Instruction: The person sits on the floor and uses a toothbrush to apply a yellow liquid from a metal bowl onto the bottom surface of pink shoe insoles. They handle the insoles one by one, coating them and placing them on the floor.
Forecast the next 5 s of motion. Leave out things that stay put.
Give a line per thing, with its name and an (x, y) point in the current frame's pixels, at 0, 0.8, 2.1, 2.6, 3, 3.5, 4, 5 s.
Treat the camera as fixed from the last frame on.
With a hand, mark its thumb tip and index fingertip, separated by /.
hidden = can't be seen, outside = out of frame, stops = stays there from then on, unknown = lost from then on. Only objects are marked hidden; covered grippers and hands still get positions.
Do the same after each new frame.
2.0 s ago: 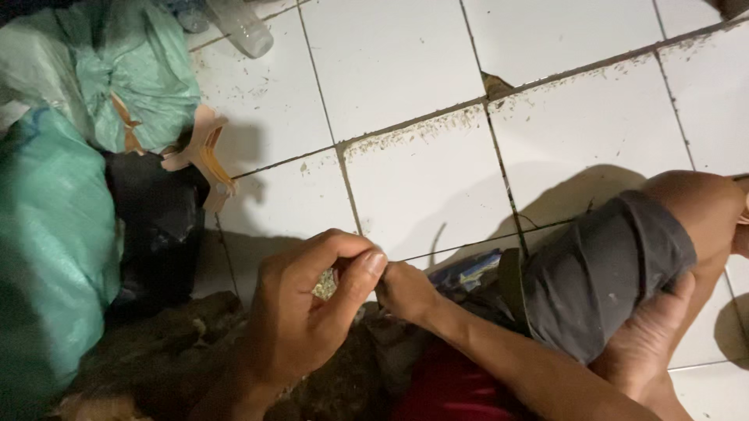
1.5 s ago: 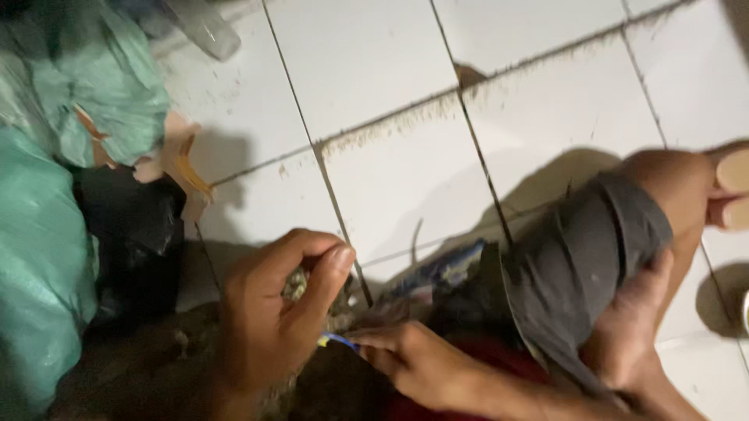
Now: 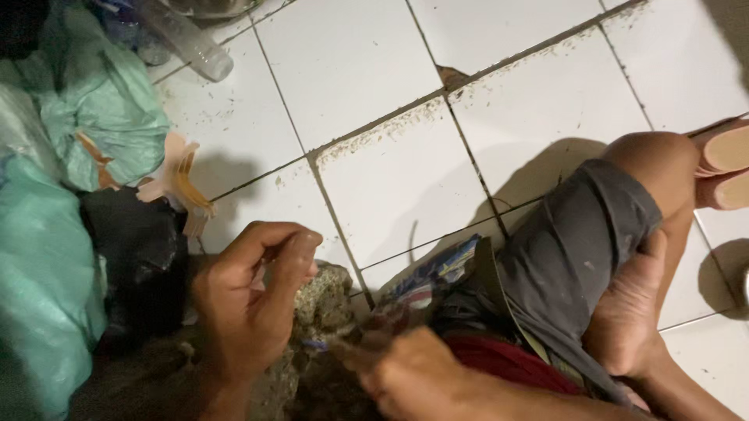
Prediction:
blue and yellow toothbrush: (318, 346) (475, 266) (695, 344) outside outside outside outside outside
stack of pink insoles: (724, 147) (724, 147) (700, 155) outside outside outside outside outside
left hand: (306, 240)/(315, 235) (224, 251)/(207, 230) (674, 167)/(646, 157) (700, 298)/(707, 254) outside (701, 366)/outside (699, 365)/(744, 406) (731, 366)/outside
right hand: (390, 378)/(340, 346) (497, 272)/(469, 276) (672, 342)/(661, 332) (748, 329)/outside outside outside outside outside

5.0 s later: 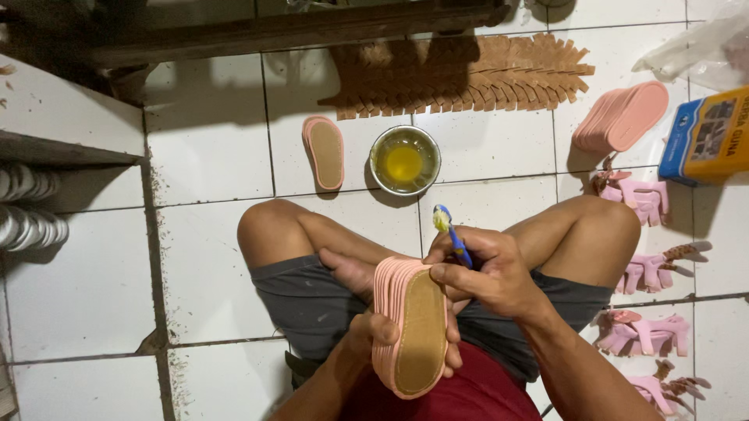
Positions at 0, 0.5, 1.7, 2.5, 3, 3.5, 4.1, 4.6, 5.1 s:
blue and yellow toothbrush: (454, 237) (450, 234) (427, 164) (456, 264) (457, 306) (471, 245) (421, 298) (420, 342) (437, 275)
stack of pink insoles: (411, 327) (410, 322) (329, 305) (402, 283) (404, 263) (386, 272) (372, 325) (380, 305) (398, 303)
left hand: (392, 330)/(451, 304) (391, 322)/(448, 305) (326, 333)/(356, 283) (391, 314)/(444, 257) (396, 279)/(446, 235) (410, 306)/(412, 228) (413, 328)/(362, 289) (433, 309)/(376, 257) (393, 343)/(433, 284)
right hand: (438, 269)/(434, 262) (437, 267)/(431, 260) (443, 180)/(439, 171) (500, 268)/(487, 239) (502, 314)/(483, 287) (506, 255)/(503, 229) (463, 313)/(443, 286) (462, 342)/(454, 312) (481, 286)/(467, 258)

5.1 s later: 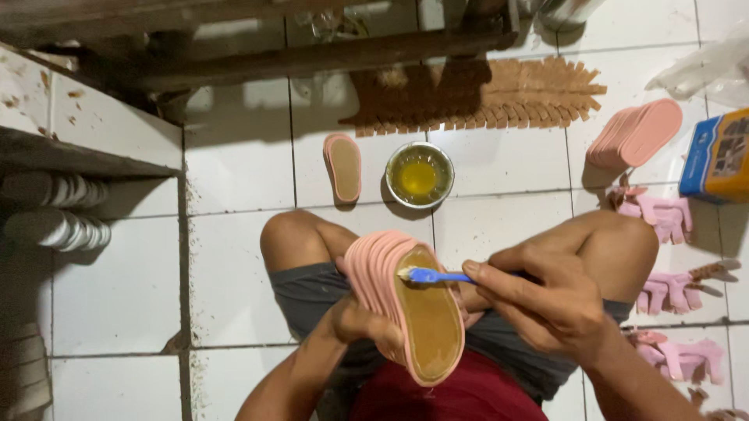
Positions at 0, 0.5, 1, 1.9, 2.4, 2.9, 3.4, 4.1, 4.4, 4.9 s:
blue and yellow toothbrush: (445, 277) (446, 299) (463, 310) (460, 303) (458, 320) (461, 303) (448, 260) (414, 166) (440, 167) (465, 179)
stack of pink insoles: (407, 304) (402, 267) (405, 267) (407, 276) (413, 282) (412, 285) (370, 246) (292, 211) (299, 168) (291, 172)
single pink insole: hidden hidden hidden hidden hidden hidden hidden (369, 176) (396, 175) (421, 184)
left hand: (401, 341)/(442, 287) (392, 287)/(435, 242) (393, 278)/(442, 244) (387, 285)/(436, 257) (388, 284)/(441, 266) (396, 291)/(443, 257) (369, 262)/(385, 222) (294, 210)/(309, 186) (315, 165)/(309, 165) (309, 173)/(277, 163)
right hand: (488, 290)/(473, 260) (490, 315)/(472, 287) (514, 317)/(488, 287) (503, 313)/(490, 287) (499, 330)/(483, 301) (503, 310)/(492, 286) (439, 282)/(436, 268) (411, 190)/(407, 195) (435, 194)/(429, 199) (457, 204)/(451, 207)

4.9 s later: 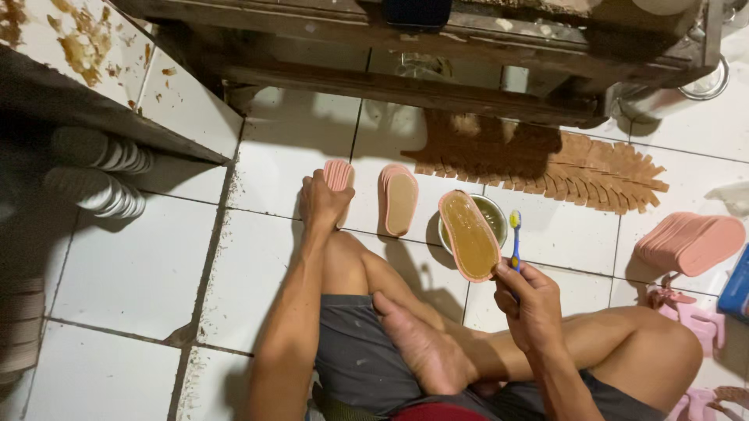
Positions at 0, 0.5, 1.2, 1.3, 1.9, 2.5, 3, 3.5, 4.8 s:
blue and yellow toothbrush: (516, 243) (506, 253) (491, 296) (481, 288) (490, 297) (496, 305) (516, 329) (495, 246) (498, 323)
stack of pink insoles: (337, 187) (352, 193) stops
single pink insole: (469, 235) (456, 245) (414, 293) (404, 285) (444, 316) (457, 354) (450, 357) (416, 327) (453, 349)
left hand: (353, 191)/(323, 173) (410, 234)/(412, 203) (409, 287)/(418, 261) (391, 281)/(415, 265) (424, 314)/(445, 270) (440, 354)/(454, 292) (428, 357)/(447, 291) (400, 328)/(414, 274) (428, 345)/(447, 284)
right hand: (503, 266)/(494, 266) (497, 278)/(490, 281) (483, 320)/(470, 309) (482, 317)/(467, 304) (514, 328)/(510, 298) (521, 343)/(521, 313) (540, 351)/(541, 324) (514, 269)/(510, 254) (531, 354)/(528, 326)

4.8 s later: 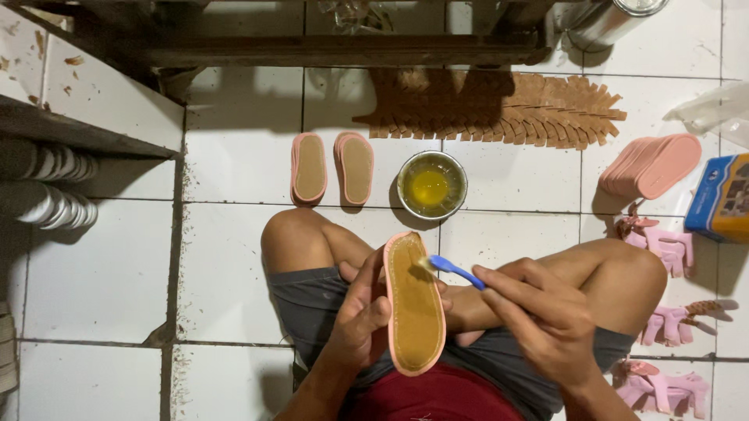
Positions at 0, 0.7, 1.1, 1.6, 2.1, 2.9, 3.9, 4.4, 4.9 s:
blue and yellow toothbrush: (456, 271) (466, 230) (455, 214) (430, 204) (436, 221) (485, 194) (465, 197) (470, 208) (476, 207)
single pink insole: (414, 303) (351, 266) (294, 242) (347, 299) (367, 301) (168, 202) (146, 175) stops
left hand: (383, 302)/(404, 241) (318, 257)/(368, 232) (261, 236)/(291, 206) (309, 277)/(360, 246) (339, 280)/(392, 257) (134, 209)/(153, 184) (195, 167)/(171, 166) (343, 182)/(317, 159) (332, 182)/(292, 155)
right hand: (492, 296)/(484, 268) (487, 255)/(475, 233) (477, 240)/(467, 222) (425, 238)/(412, 217) (425, 251)/(409, 228) (476, 207)/(463, 196) (459, 220)/(452, 208) (462, 228)/(455, 214) (462, 226)/(460, 209)

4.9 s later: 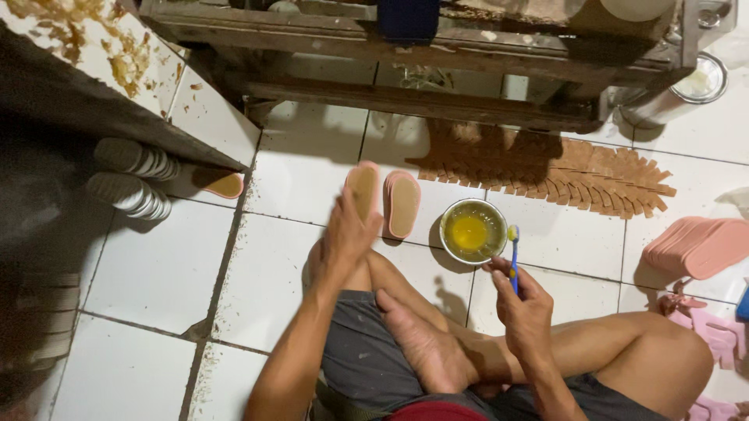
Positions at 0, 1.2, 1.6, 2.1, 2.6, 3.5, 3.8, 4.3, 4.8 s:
blue and yellow toothbrush: (514, 258) (543, 271) (478, 313) (490, 242) (497, 242) (491, 305) (483, 359) (491, 299) (501, 293)
thin stack of pink insoles: (362, 191) (456, 342) (434, 278) (396, 273) (378, 274) (457, 307) (458, 315) (428, 306) (426, 328)
left hand: (377, 214)/(345, 184) (434, 343)/(479, 320) (437, 292)/(451, 262) (408, 296)/(410, 255) (387, 295)/(395, 255) (443, 333)/(489, 297) (442, 341)/(489, 309) (477, 320)/(436, 271) (475, 325)/(439, 283)
right hand: (497, 275)/(497, 257) (499, 296)/(500, 252) (468, 326)/(466, 288) (500, 257)/(498, 244) (518, 262)/(512, 250) (523, 328)/(516, 300) (523, 370)/(511, 345) (513, 329)/(514, 301) (525, 324)/(525, 298)

